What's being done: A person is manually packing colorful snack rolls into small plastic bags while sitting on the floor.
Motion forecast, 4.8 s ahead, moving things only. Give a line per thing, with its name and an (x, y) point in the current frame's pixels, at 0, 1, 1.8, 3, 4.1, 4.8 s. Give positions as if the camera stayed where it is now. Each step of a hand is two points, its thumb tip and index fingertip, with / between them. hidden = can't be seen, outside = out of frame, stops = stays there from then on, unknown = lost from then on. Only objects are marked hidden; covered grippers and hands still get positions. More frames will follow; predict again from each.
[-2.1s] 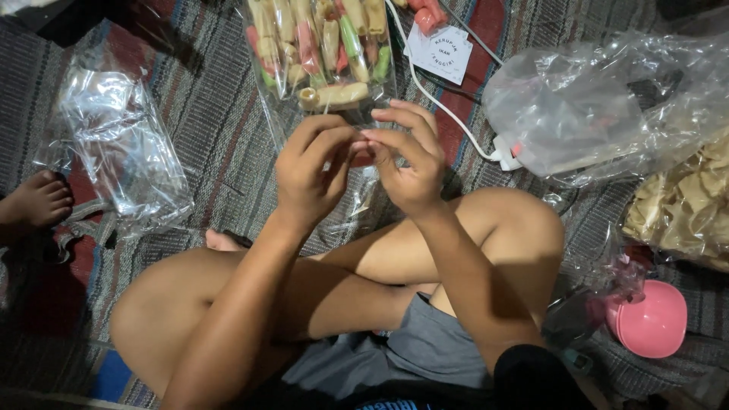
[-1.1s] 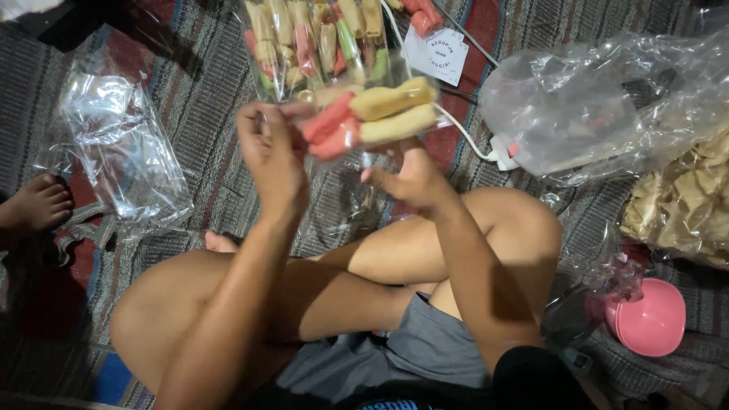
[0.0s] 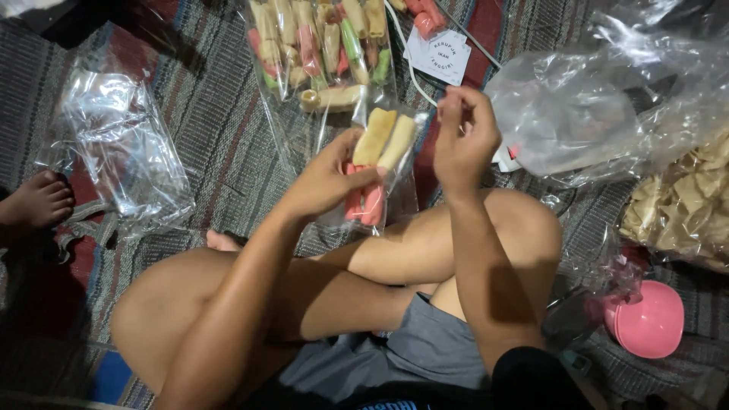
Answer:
small packet of yellow and pink rolls: (376, 165) (361, 175) (363, 135) (363, 138) (329, 118) (351, 125)
left hand: (375, 171)/(377, 145) (360, 196)/(372, 152) (363, 132)/(357, 115) (359, 133)/(354, 120) (332, 127)/(316, 102) (336, 129)/(349, 100)
right hand: (443, 99)/(436, 99) (359, 159)/(336, 130) (364, 141)/(370, 120) (369, 141)/(365, 135) (354, 153)/(365, 98) (410, 111)/(403, 78)

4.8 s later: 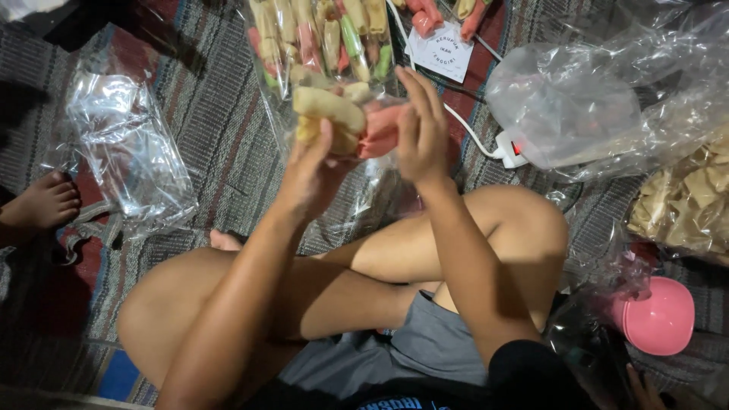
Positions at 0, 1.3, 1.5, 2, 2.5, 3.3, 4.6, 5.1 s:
small packet of yellow and pink rolls: (347, 123) (347, 101) (347, 117) (379, 152) (368, 159) (316, 113) (320, 121) (347, 128)
left hand: (332, 128)/(345, 98) (322, 116)/(322, 85) (342, 146)/(329, 91) (361, 183)/(374, 123) (354, 189)/(369, 137) (304, 117)/(319, 111) (297, 100)/(270, 80) (280, 95)/(283, 88)
right hand: (408, 107)/(400, 74) (327, 190)/(330, 158) (345, 191)/(336, 149) (426, 99)/(425, 92) (390, 122)/(379, 78) (340, 149)/(341, 102) (354, 148)/(358, 115) (376, 159)/(374, 134)

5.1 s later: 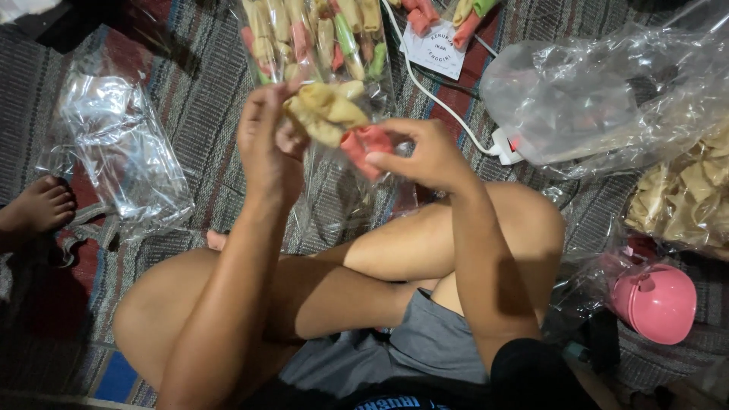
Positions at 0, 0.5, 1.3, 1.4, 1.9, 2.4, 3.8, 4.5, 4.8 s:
small packet of yellow and pink rolls: (342, 125) (485, 69) (474, 193) (476, 246) (395, 241) (373, 154) (398, 121) (378, 124) (378, 124)
large clear bag of packed snack rolls: (320, 71) (320, 71) (342, 137) (344, 139) (346, 137) (312, 152) (330, 100) (319, 99) (314, 93)
left hand: (274, 93)/(277, 85) (358, 197)/(377, 166) (366, 184)/(362, 180) (363, 185)/(364, 179) (373, 186)/(374, 182) (387, 196)/(391, 195) (296, 162)/(277, 135) (277, 160)/(245, 123) (289, 153)/(247, 109)
right hand: (372, 156)/(370, 130) (477, 109)/(484, 78) (484, 204)/(485, 157) (488, 241)/(477, 204) (393, 261)/(385, 252) (375, 176)/(376, 169) (400, 144)/(389, 119) (359, 173)/(356, 145) (372, 236)/(361, 231)

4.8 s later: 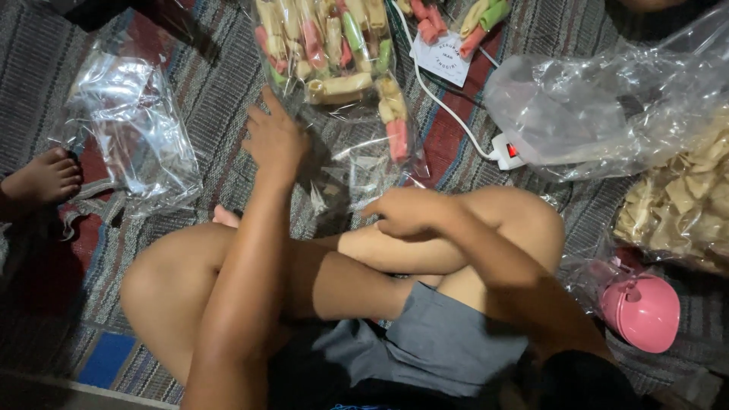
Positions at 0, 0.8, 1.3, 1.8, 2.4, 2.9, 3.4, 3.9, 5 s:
large clear bag of packed snack rolls: (333, 77) (325, 64) (335, 63) stops
small packet of yellow and green rolls: hidden outside (406, 17) (388, 119) (376, 123) (373, 112) (383, 117) (372, 101) (381, 123)
left hand: (301, 138)/(264, 90) (312, 115)/(288, 66) (316, 99)/(295, 57) (355, 100)/(354, 64) (324, 83)/(334, 85) (318, 84)/(326, 78) (377, 113)/(380, 105) (325, 86)/(335, 82) (364, 105)/(361, 87)
right hand: (379, 222)/(368, 218) (408, 6)/outside (435, 64)/(432, 33) (440, 142)/(426, 107) (432, 106)/(430, 97) (440, 95)/(432, 94) (383, 113)/(384, 98) (426, 91)/(426, 90) (422, 101)/(416, 101)

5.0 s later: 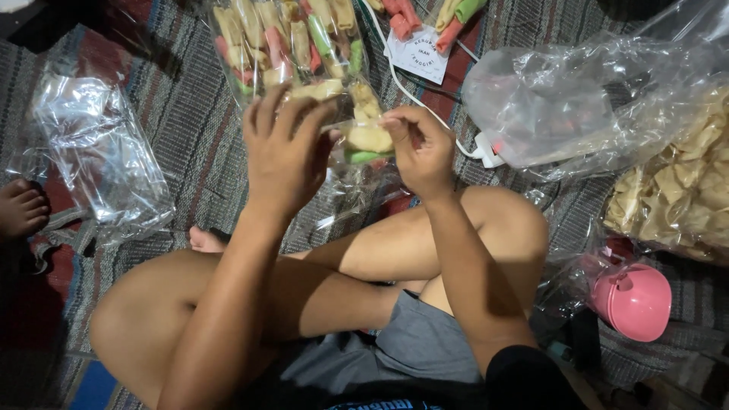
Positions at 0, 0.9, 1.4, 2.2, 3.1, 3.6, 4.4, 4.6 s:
small packet of yellow and green rolls: (353, 141) (369, 120) (345, 115) (352, 125) (339, 127) (341, 124) (361, 141) (392, 130)
left hand: (335, 123)/(329, 106) (348, 132)/(346, 107) (299, 102)/(299, 101) (291, 102)/(292, 107) (307, 117)/(311, 120) (260, 93)/(271, 95) (336, 126)/(326, 127) (327, 123)/(315, 122)
right hand: (394, 118)/(389, 117) (429, 108)/(425, 98) (424, 107)/(401, 84) (427, 101)/(427, 99) (375, 125)/(376, 121) (438, 96)/(429, 102) (410, 113)/(404, 112) (448, 99)/(444, 96)

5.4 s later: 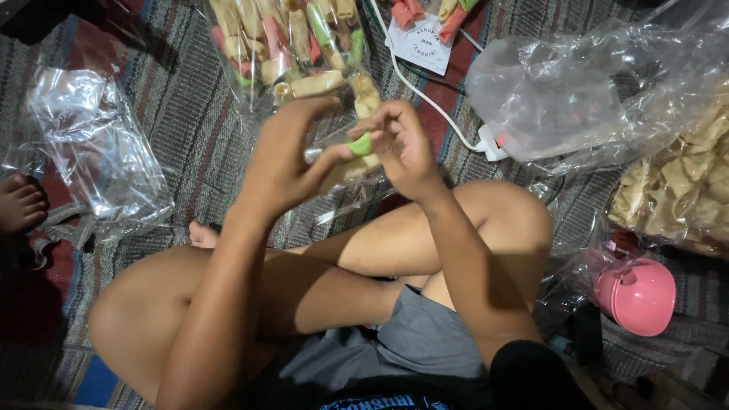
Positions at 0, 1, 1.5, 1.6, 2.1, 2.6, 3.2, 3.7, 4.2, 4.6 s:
small packet of yellow and green rolls: (353, 159) (346, 169) (339, 176) (338, 178) (339, 180) (347, 173) (342, 193) (358, 191) (343, 186) (339, 173)
left hand: (342, 140)/(337, 105) (354, 155)/(352, 145) (334, 125)/(337, 125) (330, 119)/(334, 123) (340, 128)/(342, 128) (365, 160)/(358, 117) (358, 187)/(354, 127) (360, 212)/(377, 144) (348, 206)/(361, 135) (350, 184)/(351, 124)
right hand: (375, 130)/(373, 119) (353, 148)/(350, 145) (354, 131)/(356, 135) (357, 128)/(354, 130) (370, 123)/(365, 126) (396, 107)/(391, 106) (345, 176)/(319, 132) (412, 94)/(404, 96) (363, 151)/(334, 104) (358, 178)/(333, 119)

